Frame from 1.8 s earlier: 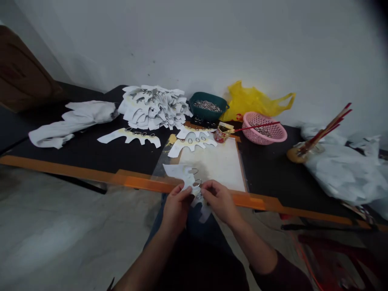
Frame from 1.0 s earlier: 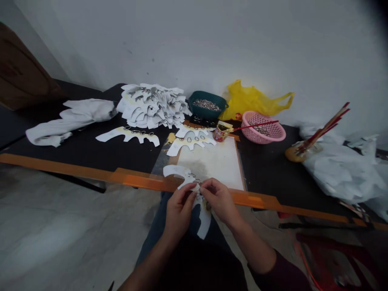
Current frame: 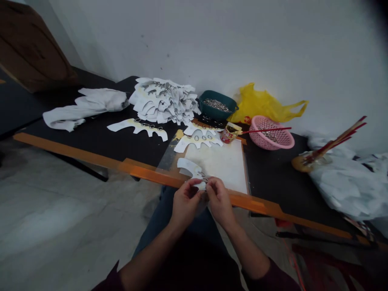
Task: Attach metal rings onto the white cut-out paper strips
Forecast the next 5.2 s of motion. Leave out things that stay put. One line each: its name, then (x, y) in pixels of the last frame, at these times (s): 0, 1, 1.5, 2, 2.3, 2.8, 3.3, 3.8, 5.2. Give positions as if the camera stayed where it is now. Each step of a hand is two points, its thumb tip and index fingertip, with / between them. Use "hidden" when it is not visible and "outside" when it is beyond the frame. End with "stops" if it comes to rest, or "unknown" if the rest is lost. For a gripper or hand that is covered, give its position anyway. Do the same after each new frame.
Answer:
white cut-out paper strip with metal rings: (201, 184) (201, 186) (201, 186) (198, 187) (197, 186) (209, 181) (212, 182) (209, 176) (227, 184)
left hand: (205, 192)/(202, 182) (205, 192)/(198, 181) (203, 191)/(198, 181) (199, 189)/(188, 176) (198, 188)/(187, 176) (195, 179)/(191, 168) (203, 192)/(205, 183) (204, 188)/(206, 181) (223, 179)/(226, 179)
right hand: (208, 185)/(207, 187) (211, 184)/(211, 181) (205, 196)/(206, 182) (211, 194)/(211, 183) (207, 194)/(208, 183) (229, 183)/(223, 174) (236, 176)/(234, 168) (211, 194)/(203, 186) (236, 188)/(233, 184)

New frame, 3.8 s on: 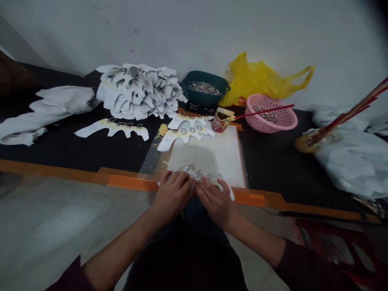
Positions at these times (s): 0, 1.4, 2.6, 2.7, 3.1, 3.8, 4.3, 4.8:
white cut-out paper strip with metal rings: (199, 176) (220, 183) (205, 195) (206, 207) (204, 212) (199, 213) stops
left hand: (194, 191)/(196, 183) (215, 178)/(218, 178) (210, 192)/(202, 174) (208, 194)/(200, 175) (205, 191)/(192, 179) (199, 191)/(187, 183) (200, 187)/(188, 179) (197, 184)/(186, 180)
right hand: (203, 196)/(192, 189) (230, 187)/(227, 182) (215, 188)/(209, 191) (214, 188)/(209, 190) (211, 186)/(207, 188) (206, 190)/(204, 192) (205, 193)/(200, 195) (202, 191)/(198, 193)

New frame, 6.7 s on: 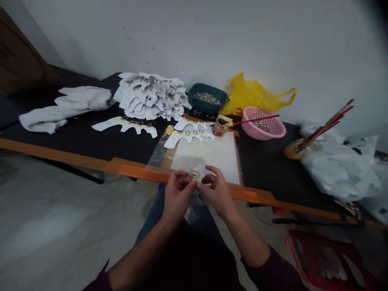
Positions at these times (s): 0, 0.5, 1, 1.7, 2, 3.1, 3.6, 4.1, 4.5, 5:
white cut-out paper strip with metal rings: (196, 188) (201, 200) (198, 182) (194, 176) (191, 176) (186, 184) stops
left hand: (197, 180)/(187, 175) (199, 189)/(197, 175) (196, 186)/(194, 170) (177, 171)/(175, 162) (199, 193)/(205, 193) (203, 194)/(198, 193) (203, 192)/(199, 188) (201, 190)/(196, 183) (202, 190)/(197, 185) (202, 190)/(196, 188)
right hand: (200, 184)/(207, 169) (204, 183)/(210, 171) (212, 181)/(212, 164) (208, 173)/(208, 168) (210, 176)/(209, 171) (204, 184)/(206, 183) (205, 185)/(205, 184) (213, 188)/(214, 187) (208, 180)/(209, 180) (203, 183)/(205, 184)

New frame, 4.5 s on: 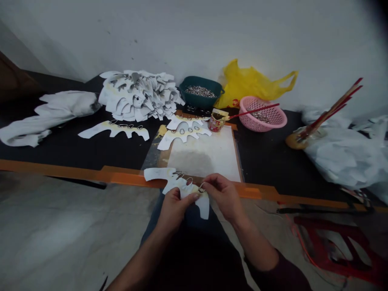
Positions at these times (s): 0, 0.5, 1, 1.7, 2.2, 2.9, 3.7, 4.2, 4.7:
white cut-out paper strip with metal rings: (182, 187) (182, 186) (183, 186) (179, 186) (176, 183) (174, 180) (179, 163) (189, 176) (193, 172)
left hand: (199, 193)/(195, 188) (200, 193)/(194, 191) (198, 193)/(195, 190) (196, 192)/(194, 185) (191, 189)/(186, 180) (194, 183)/(185, 175) (206, 166)/(207, 168) (206, 160)/(201, 162) (201, 161)/(197, 160)
right hand: (205, 183)/(206, 182) (200, 186)/(202, 186) (199, 187)/(199, 186) (202, 188)/(198, 182) (197, 187)/(196, 181) (197, 181)/(192, 181) (209, 166)/(206, 169) (210, 168)/(206, 170) (216, 165)/(211, 162)

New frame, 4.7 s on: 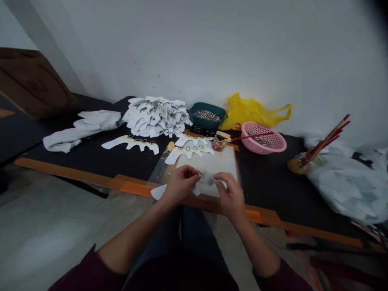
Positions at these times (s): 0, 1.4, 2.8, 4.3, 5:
white cut-out paper strip with metal rings: (194, 187) (203, 197) (198, 192) (201, 197) (198, 194)
left hand: (203, 177)/(199, 176) (209, 186)/(203, 184) (204, 176)/(198, 176) (203, 182)/(199, 186) (205, 178)/(201, 179)
right hand: (215, 181)/(211, 178) (210, 187)/(212, 175) (210, 181)/(210, 177) (209, 183)/(206, 185) (209, 180)/(207, 181)

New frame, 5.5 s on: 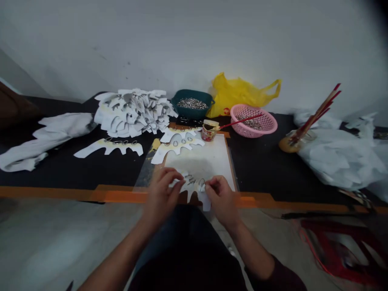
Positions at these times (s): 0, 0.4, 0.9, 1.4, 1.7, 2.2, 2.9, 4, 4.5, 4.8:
white cut-out paper strip with metal rings: (192, 187) (188, 184) (190, 188) (189, 187) (188, 188) (189, 187) (190, 184) (186, 180) (174, 177) (187, 183)
left hand: (186, 182)/(187, 180) (193, 201)/(198, 195) (195, 195)/(195, 200) (194, 202)/(197, 195) (196, 203)/(201, 200) (197, 199)/(198, 202) (194, 197)/(197, 200) (200, 183)/(208, 175) (195, 175)/(197, 167) (196, 179)/(195, 161)
right hand: (205, 185)/(210, 185) (204, 195)/(208, 197) (204, 197)/(209, 199) (205, 198)/(210, 198) (204, 197)/(209, 198) (207, 200)/(213, 203) (207, 203)/(211, 206) (210, 188)/(214, 189) (205, 178)/(201, 179) (206, 179)/(198, 180)

